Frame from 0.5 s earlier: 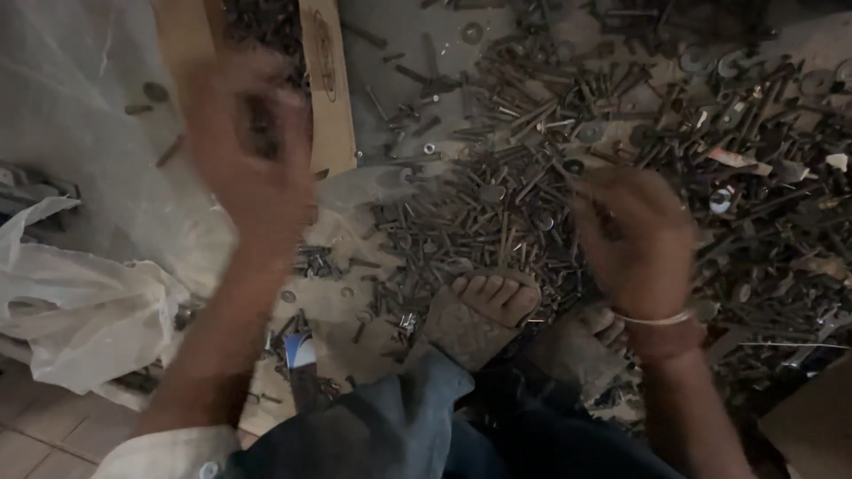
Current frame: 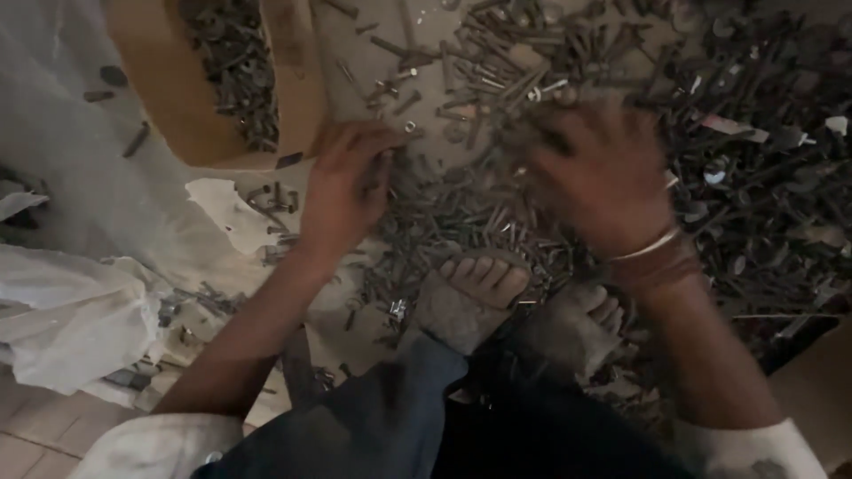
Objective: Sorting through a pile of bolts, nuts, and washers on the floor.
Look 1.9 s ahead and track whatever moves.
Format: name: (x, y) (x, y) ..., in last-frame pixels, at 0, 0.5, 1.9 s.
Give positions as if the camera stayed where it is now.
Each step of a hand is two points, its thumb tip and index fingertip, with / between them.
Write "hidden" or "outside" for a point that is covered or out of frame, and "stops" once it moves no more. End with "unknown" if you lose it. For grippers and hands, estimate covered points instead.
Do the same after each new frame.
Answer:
left hand: (382, 167)/(395, 140) (422, 184)/(432, 165) (455, 231)/(461, 216)
right hand: (534, 181)/(538, 153) (606, 160)/(603, 150) (550, 213)/(553, 211)

